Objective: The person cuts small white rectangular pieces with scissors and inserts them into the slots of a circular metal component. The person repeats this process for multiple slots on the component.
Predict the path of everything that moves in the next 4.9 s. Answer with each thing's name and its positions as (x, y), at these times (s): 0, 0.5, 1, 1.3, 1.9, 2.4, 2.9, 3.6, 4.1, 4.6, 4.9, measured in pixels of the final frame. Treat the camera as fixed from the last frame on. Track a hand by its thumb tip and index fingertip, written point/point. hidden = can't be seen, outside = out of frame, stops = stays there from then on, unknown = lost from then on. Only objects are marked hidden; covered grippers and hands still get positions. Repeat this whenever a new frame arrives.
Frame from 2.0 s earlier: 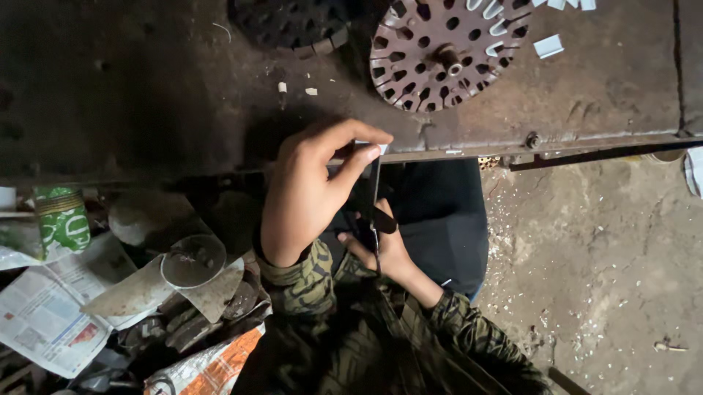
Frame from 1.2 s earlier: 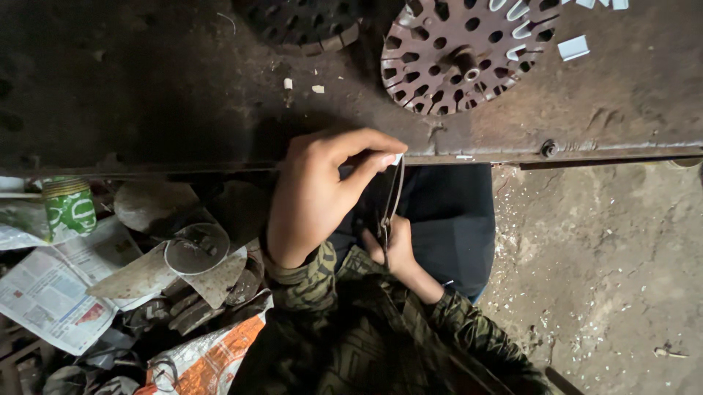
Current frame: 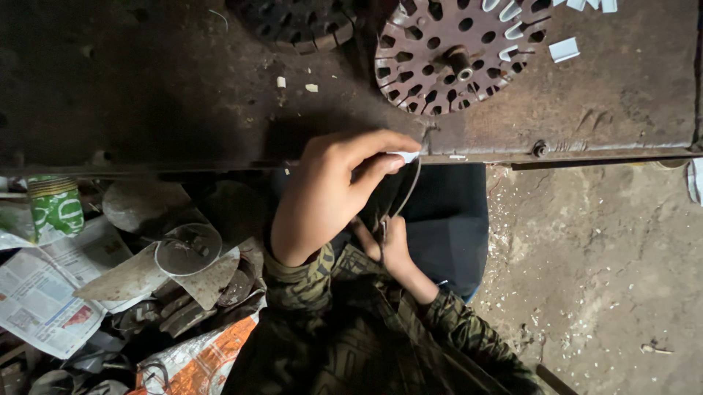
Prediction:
large metal scissors: (386, 216) (389, 215) (402, 218) (422, 215) (444, 208) (422, 216) (413, 212) (398, 224) stops
small white rectangular piece: (405, 157) (408, 150) (441, 167) (467, 175) (479, 175) (473, 168) (471, 166) (468, 162) (464, 164) (470, 166) (465, 169)
left hand: (400, 156)/(414, 142) (400, 152)/(411, 138) (426, 165)/(443, 153) (444, 173)/(463, 164) (477, 224)/(475, 163) (466, 169)/(478, 155) (463, 173)/(470, 167) (465, 161)/(469, 152) (459, 163)/(466, 155) (462, 165)/(471, 153) (460, 167)/(465, 158)
right hand: (354, 220)/(356, 217) (362, 227)/(364, 227) (373, 223)/(383, 214) (375, 231)/(382, 226) (371, 229)/(378, 205) (377, 230)/(377, 219) (359, 232)/(366, 205) (370, 236)/(375, 232) (354, 241)/(367, 225) (366, 237)/(368, 230) (357, 229)/(363, 221)

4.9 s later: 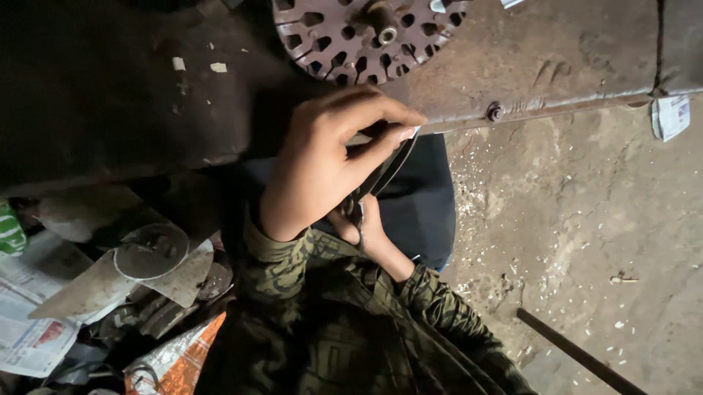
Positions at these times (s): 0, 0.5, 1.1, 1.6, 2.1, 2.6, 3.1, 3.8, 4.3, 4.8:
large metal scissors: (368, 192) (367, 195) (361, 194) (373, 197) (369, 194) (363, 192) (383, 187) (393, 189) (408, 187) (413, 181)
left hand: (407, 129)/(411, 119) (407, 124)/(407, 116) (405, 131)/(409, 113) (408, 134)/(416, 98) (404, 130)/(418, 88) (407, 128)/(406, 116) (404, 140)/(407, 130) (414, 153)/(412, 132) (415, 246)/(418, 144) (424, 210)/(418, 152)
right hand: (328, 206)/(332, 196) (333, 211)/(331, 206) (318, 221)/(319, 198) (330, 215)/(332, 204) (328, 205)/(333, 218) (315, 218)/(321, 193) (329, 213)/(338, 181) (322, 214)/(331, 184) (364, 201)/(366, 169) (391, 246)/(403, 167)

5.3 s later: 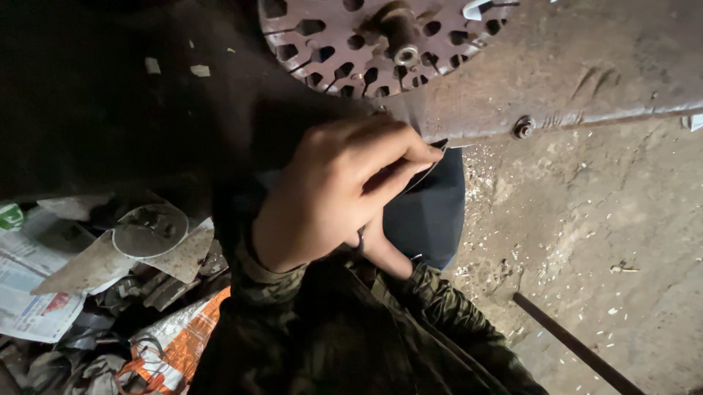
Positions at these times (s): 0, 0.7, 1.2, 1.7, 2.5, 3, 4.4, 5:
large metal scissors: (404, 189) (368, 193) (361, 186) (362, 199) (365, 239) (356, 246) (347, 274) (375, 237)
small white rectangular piece: hidden (437, 190) (389, 187) (307, 165) (340, 216) (335, 262) (323, 371) (359, 337)
left hand: (428, 177)/(422, 157) (417, 191)/(435, 174) (384, 207)/(351, 194) (325, 174)/(308, 157) (344, 228)/(332, 203) (335, 270)/(331, 247) (326, 369)/(317, 357) (348, 346)/(353, 324)
right hand: (311, 207)/(318, 176) (334, 204)/(334, 193) (323, 210)/(327, 197) (325, 215)/(331, 193) (329, 247)/(337, 232) (321, 270)/(335, 256) (311, 280)/(324, 287) (323, 249)/(330, 235)

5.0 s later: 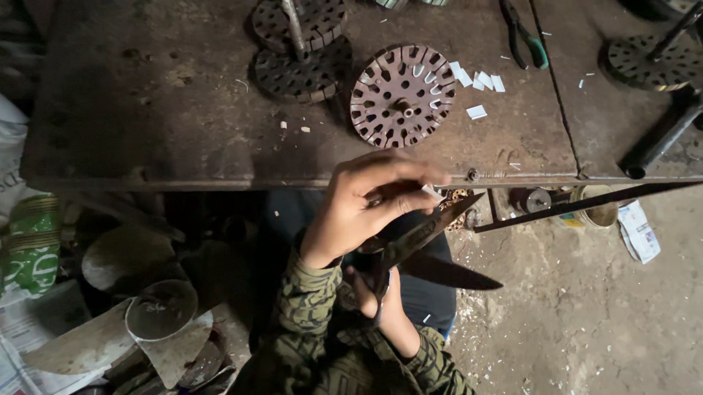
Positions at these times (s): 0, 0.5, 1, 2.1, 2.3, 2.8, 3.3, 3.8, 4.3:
large metal scissors: (395, 255) (371, 262) (381, 261) (382, 265) (380, 271) (389, 266) (388, 268) (382, 267) (389, 252)
small white rectangular piece: (431, 192) (422, 176) (431, 184) (427, 195) (428, 205) (434, 205) (433, 214) (422, 210) (381, 185)
left hand: (425, 202)/(426, 184) (421, 183)/(420, 167) (424, 198)/(427, 177) (416, 205)/(412, 190) (416, 213)/(415, 198) (423, 213)/(417, 200) (419, 223)/(417, 214) (413, 212)/(411, 202) (378, 189)/(363, 172)
right hand: (351, 273)/(358, 257) (344, 286)/(357, 283) (341, 284)/(365, 286) (351, 283)/(366, 287) (354, 283)/(361, 284) (357, 279)/(360, 270) (362, 279)/(366, 266) (346, 284)/(357, 269) (410, 278)/(414, 258)

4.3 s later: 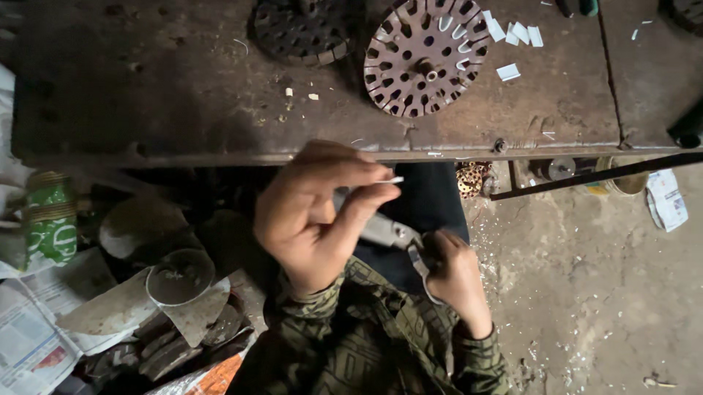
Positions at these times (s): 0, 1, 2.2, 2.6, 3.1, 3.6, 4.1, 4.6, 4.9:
large metal scissors: (402, 236) (400, 310) stops
small white rectangular piece: (392, 180) (532, 243) (533, 243) (517, 234) hidden hidden hidden hidden hidden
reddish slotted metal disc with shaft: (426, 57) (426, 57) (426, 57) (426, 57) (426, 57) (441, 76) (444, 74) (448, 78) (448, 82)
left hand: (389, 184)/(370, 165) (503, 253)/(511, 238) (520, 254)/(521, 243) (506, 246)/(492, 235) (462, 219)/(443, 208) (398, 96)/(386, 57) (399, 99)/(388, 57) (397, 103)/(383, 56) (399, 106)/(389, 59)
right hand: (424, 261)/(429, 241) (533, 242)/(560, 239) (550, 257)/(560, 264) (525, 244)/(538, 245) (469, 243)/(491, 217) (457, 51)/(473, 42) (457, 44)/(479, 38) (452, 56)/outside (436, 51)/(468, 10)

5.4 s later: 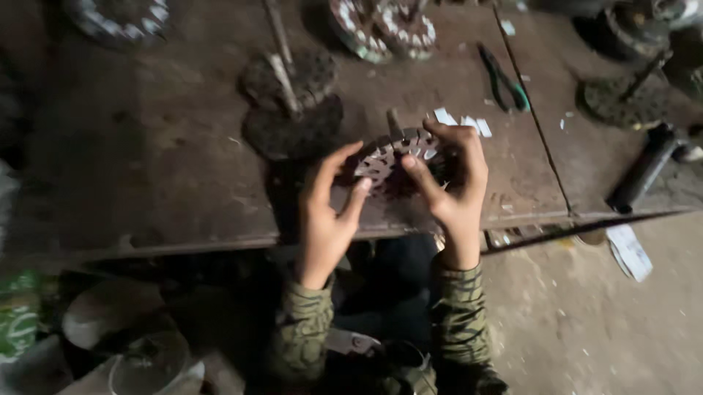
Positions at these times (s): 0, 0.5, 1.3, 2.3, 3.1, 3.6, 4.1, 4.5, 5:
large metal scissors: (373, 349) (373, 349) (373, 349) (373, 349) (395, 362) (459, 321) (392, 292) (395, 278) (392, 275)
reddish slotted metal disc with shaft: (400, 162) (396, 235) (392, 187) (361, 167) stops
small white rectangular piece: (476, 164) (476, 164) (476, 164) (476, 164) (478, 201) (475, 219) (435, 204) (441, 190) (438, 186)
left hand: (371, 180)/(359, 146) (388, 231)/(385, 201) (374, 197)/(343, 146) (321, 184)/(302, 175) (475, 249)/(476, 199) (450, 219)/(455, 210) (422, 215)/(420, 204) (422, 205)/(420, 194) (415, 208)/(421, 196)
right hand: (405, 161)/(432, 129) (388, 266)/(419, 204) (395, 189)/(441, 159) (389, 305)/(392, 299) (401, 383)/(403, 375) (438, 359)/(416, 338) (363, 321)/(373, 315) (365, 310)/(365, 297) (362, 317)/(360, 285)

